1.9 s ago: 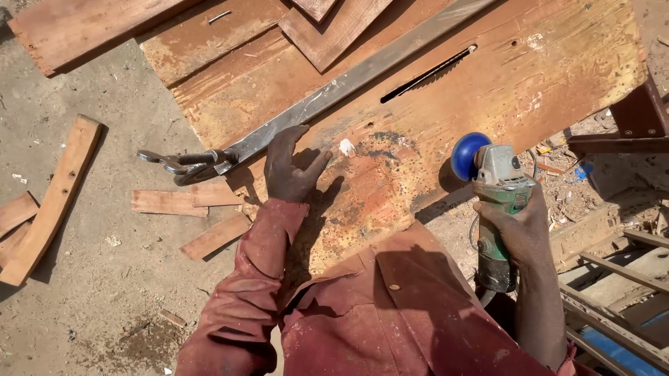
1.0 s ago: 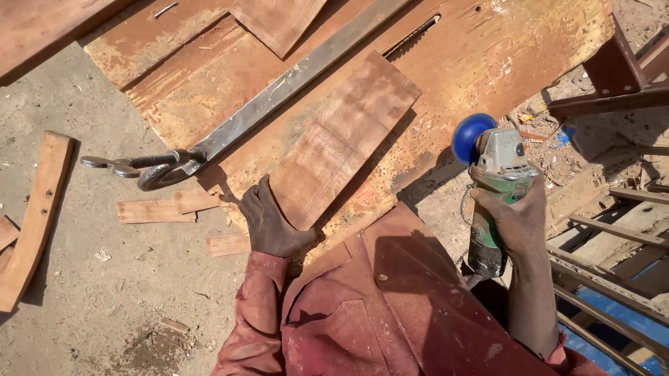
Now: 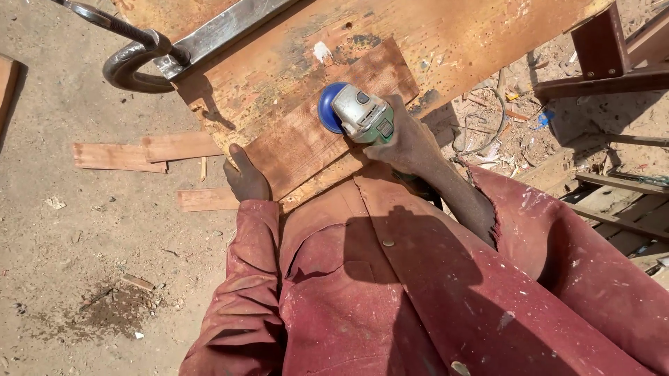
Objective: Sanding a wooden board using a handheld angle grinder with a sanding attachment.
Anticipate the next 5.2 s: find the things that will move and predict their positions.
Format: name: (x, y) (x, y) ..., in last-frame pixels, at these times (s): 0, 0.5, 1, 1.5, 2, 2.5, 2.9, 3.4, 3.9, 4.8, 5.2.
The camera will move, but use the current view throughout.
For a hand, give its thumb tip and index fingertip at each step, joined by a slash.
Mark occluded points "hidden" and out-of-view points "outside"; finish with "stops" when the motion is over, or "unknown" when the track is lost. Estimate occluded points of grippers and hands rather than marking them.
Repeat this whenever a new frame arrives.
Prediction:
green angle grinder with blue sanding disc: (370, 122) (356, 109) (415, 97) (432, 90) (445, 91) (424, 124) (376, 149) (392, 114) (369, 103) (424, 90) (445, 95)
left hand: (232, 147)/(235, 156) (229, 148)/(235, 154) (229, 146)/(233, 151) (230, 145)/(231, 151) (232, 151)/(230, 152) (232, 152)/(236, 154) (225, 147)/(233, 150) (227, 154)/(237, 154) (223, 153)/(243, 162) stops
right hand: (366, 149)/(377, 105) (355, 139)/(368, 92) (405, 123)/(425, 86) (415, 119)/(435, 89) (436, 115)/(457, 91) (411, 151)/(435, 108) (376, 173)/(387, 134) (383, 142)/(401, 104) (365, 133)/(378, 89) (426, 120)/(430, 77) (442, 125)/(449, 86)

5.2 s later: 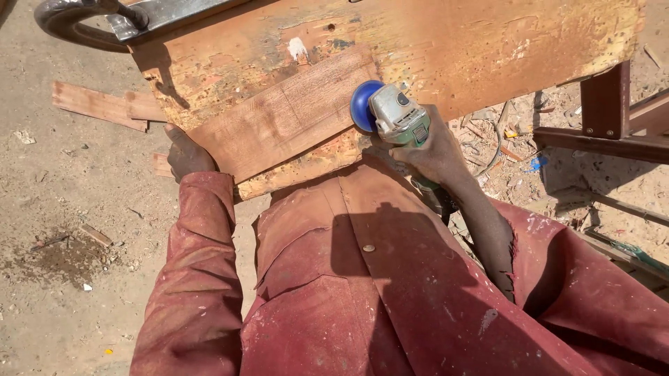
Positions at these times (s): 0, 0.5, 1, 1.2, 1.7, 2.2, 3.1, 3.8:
green angle grinder with blue sanding disc: (405, 123) (396, 116) (279, 140) (283, 146) (268, 142) (391, 179) (397, 162) (322, 127)
curved wooden board: (285, 114) (278, 114) (278, 123) (275, 124) (268, 124) (262, 126) (273, 135) (275, 128)
left hand: (169, 126)/(196, 144) (165, 125)/(189, 133) (164, 133)/(179, 131) (161, 131)/(189, 131) (150, 138)/(180, 129) (227, 156)/(141, 117) (184, 167)/(202, 171) (172, 148)/(204, 148)
right hand: (393, 155)/(413, 115) (375, 145)/(402, 115) (281, 173)/(290, 121) (285, 179)/(293, 129) (274, 178)/(276, 120) (370, 200)/(401, 167) (369, 185)/(417, 141) (314, 157)/(338, 108)

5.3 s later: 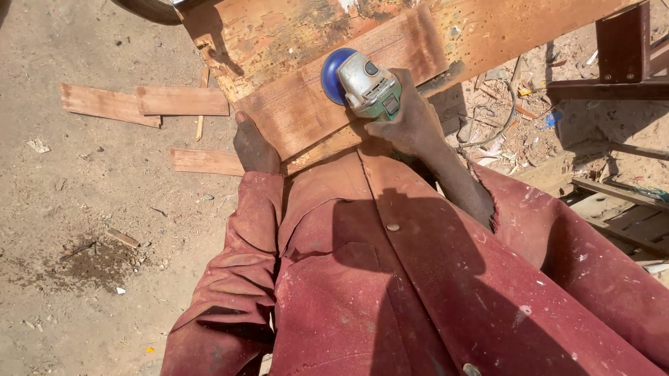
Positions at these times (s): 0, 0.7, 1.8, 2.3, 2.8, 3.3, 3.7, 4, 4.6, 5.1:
green angle grinder with blue sanding disc: (375, 95) (420, 100) (437, 97) (457, 91) (459, 55) (444, 40) (415, 43) (453, 53) (451, 83) (454, 79)
left hand: (238, 115)/(256, 137) (237, 119)/(256, 117) (236, 116)/(256, 118) (235, 114)/(252, 116) (238, 112)/(256, 115) (239, 115)/(262, 118) (240, 113)/(265, 117) (237, 99)/(259, 106) (239, 99)/(260, 101) (239, 113)/(259, 112)
right hand: (371, 128)/(388, 76) (405, 129)/(433, 87) (429, 126)/(450, 80) (448, 120)/(470, 78) (447, 87)/(473, 42) (437, 77)/(461, 29) (416, 78)/(431, 22) (440, 86)/(464, 41) (433, 113)/(462, 72) (432, 110)/(461, 74)

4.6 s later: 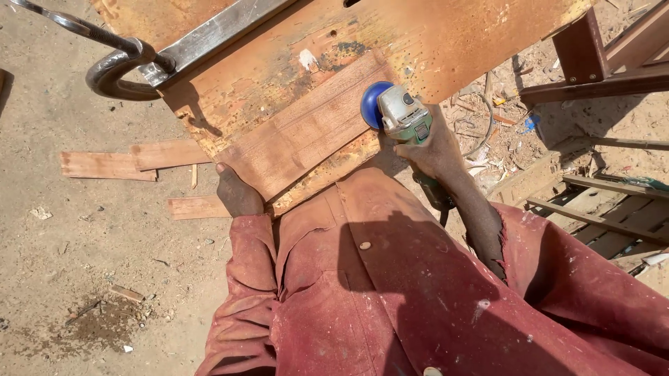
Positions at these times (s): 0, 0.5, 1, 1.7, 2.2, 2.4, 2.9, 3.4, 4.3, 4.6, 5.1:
green angle grinder with blue sanding disc: (408, 122) (410, 118) (346, 140) (340, 110) (346, 107) (321, 147) (382, 127) (429, 91) (423, 93) (456, 146) (408, 152)
curved wooden board: (308, 126) (307, 125) (313, 125) (308, 129) (305, 129) (311, 123) (312, 120) (309, 124) (323, 117) (331, 118) (339, 120)
left hand: (219, 160)/(240, 157) (224, 168)/(243, 164) (224, 170)/(243, 165) (221, 171)/(245, 187) (217, 172)/(241, 188) (219, 169)/(247, 167) (239, 161)/(243, 160) (234, 158)/(245, 179) (280, 189)/(237, 136) (299, 202)/(244, 141) (306, 214)/(253, 159)
right hand: (396, 150)/(417, 110) (394, 148)/(416, 112) (343, 170)/(353, 125) (336, 141)/(352, 96) (341, 136)/(359, 94) (321, 176)/(326, 132) (373, 155)/(393, 118) (415, 117)/(437, 83) (416, 122)/(433, 78) (434, 169)/(455, 136) (413, 181)/(412, 129)

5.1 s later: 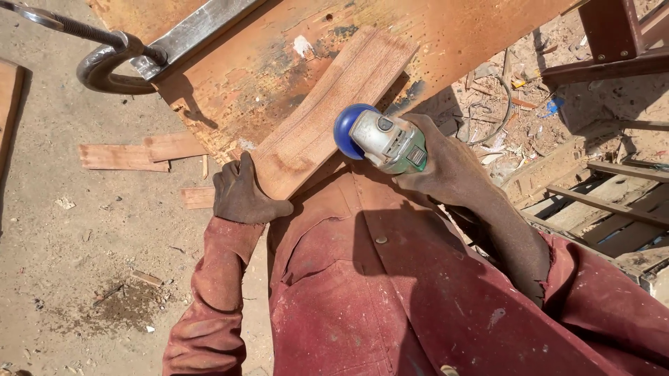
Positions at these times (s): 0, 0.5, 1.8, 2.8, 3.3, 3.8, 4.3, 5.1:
green angle grinder with blue sanding disc: (397, 147) (389, 150) (435, 72) (339, 145) (407, 64) (356, 153) (367, 53) (532, 133)
curved wooden board: (331, 113) (334, 114) (288, 152) (270, 138) (267, 133) (280, 151) (285, 163) (266, 68)
left hand: (297, 210)/(245, 155) (287, 213)/(274, 189) (219, 215)/(232, 205) (220, 197)/(221, 192) (237, 200)/(245, 194) (255, 211)/(265, 218) (269, 226)/(276, 244) (265, 116)/(214, 84)
right hand: (402, 178)/(402, 123) (393, 182)/(394, 116) (410, 106)/(434, 60) (346, 179)/(339, 111) (390, 100)/(408, 39) (363, 190)/(351, 117) (363, 92)/(370, 28) (504, 144)/(540, 116)

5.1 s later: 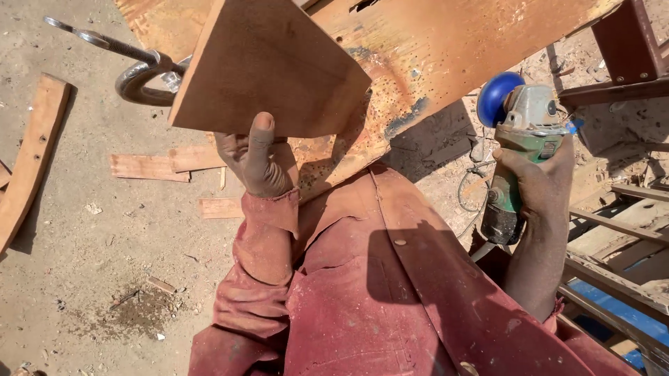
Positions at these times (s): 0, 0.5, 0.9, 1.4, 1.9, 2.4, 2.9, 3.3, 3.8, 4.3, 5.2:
green angle grinder with blue sanding disc: (526, 141) (417, 136) (330, 166) (347, 127) (320, 122) (297, 119) (327, 100) (343, 92) (351, 111) (330, 102) (354, 150)
curved wooden board: (270, 75) (235, 164) (281, 151) (280, 147) (273, 150) (277, 149) (270, 151) (269, 151) (263, 148) (278, 145) (289, 143)
left hand: (267, 118)/(224, 88) (111, 221)/(132, 214) (220, 183)/(219, 191) (225, 181)/(223, 190) (213, 180)/(216, 185) (212, 179)/(205, 187) (206, 180)/(210, 186) (205, 180)/(208, 192) (241, 191)/(190, 172) (252, 219)/(194, 177) (260, 241)/(217, 187)
right hand: (499, 152)/(534, 126) (400, 163)/(424, 113) (335, 194)/(333, 143) (341, 158)/(357, 114) (321, 154)/(331, 111) (299, 151)/(306, 108) (323, 132)/(337, 96) (339, 124)/(354, 84) (344, 140)/(363, 103) (327, 133)/(338, 85) (356, 183)/(359, 129)

